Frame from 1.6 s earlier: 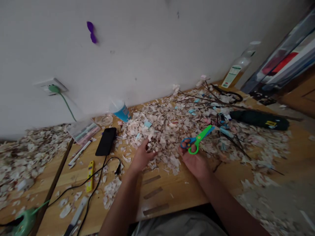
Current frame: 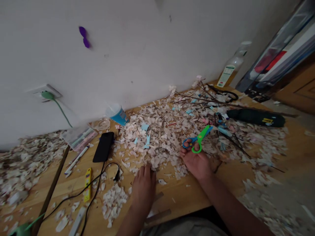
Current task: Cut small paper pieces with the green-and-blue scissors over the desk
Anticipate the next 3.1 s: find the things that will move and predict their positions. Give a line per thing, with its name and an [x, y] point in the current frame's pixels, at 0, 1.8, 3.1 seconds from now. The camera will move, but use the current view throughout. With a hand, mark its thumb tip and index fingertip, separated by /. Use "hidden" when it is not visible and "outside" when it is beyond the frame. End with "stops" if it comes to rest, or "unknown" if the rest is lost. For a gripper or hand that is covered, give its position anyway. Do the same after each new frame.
green-and-blue scissors: [198, 140] hidden [191, 146]
left hand: [153, 173]/[152, 166] [128, 141]/[126, 138] [148, 143]/[147, 140]

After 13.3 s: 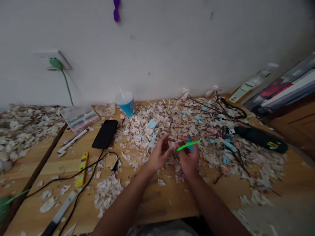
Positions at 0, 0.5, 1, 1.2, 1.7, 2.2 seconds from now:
green-and-blue scissors: [188, 145] [177, 145] [164, 145] stops
small pale paper piece: [172, 145] [157, 139] [154, 142] stops
left hand: [172, 147]/[169, 135] [161, 141]/[158, 138] [158, 142]/[156, 139] stops
right hand: [176, 144]/[182, 139] [169, 149]/[173, 142] [166, 153]/[167, 143] [166, 153]/[168, 143] [167, 153]/[167, 143] [166, 152]/[166, 145]

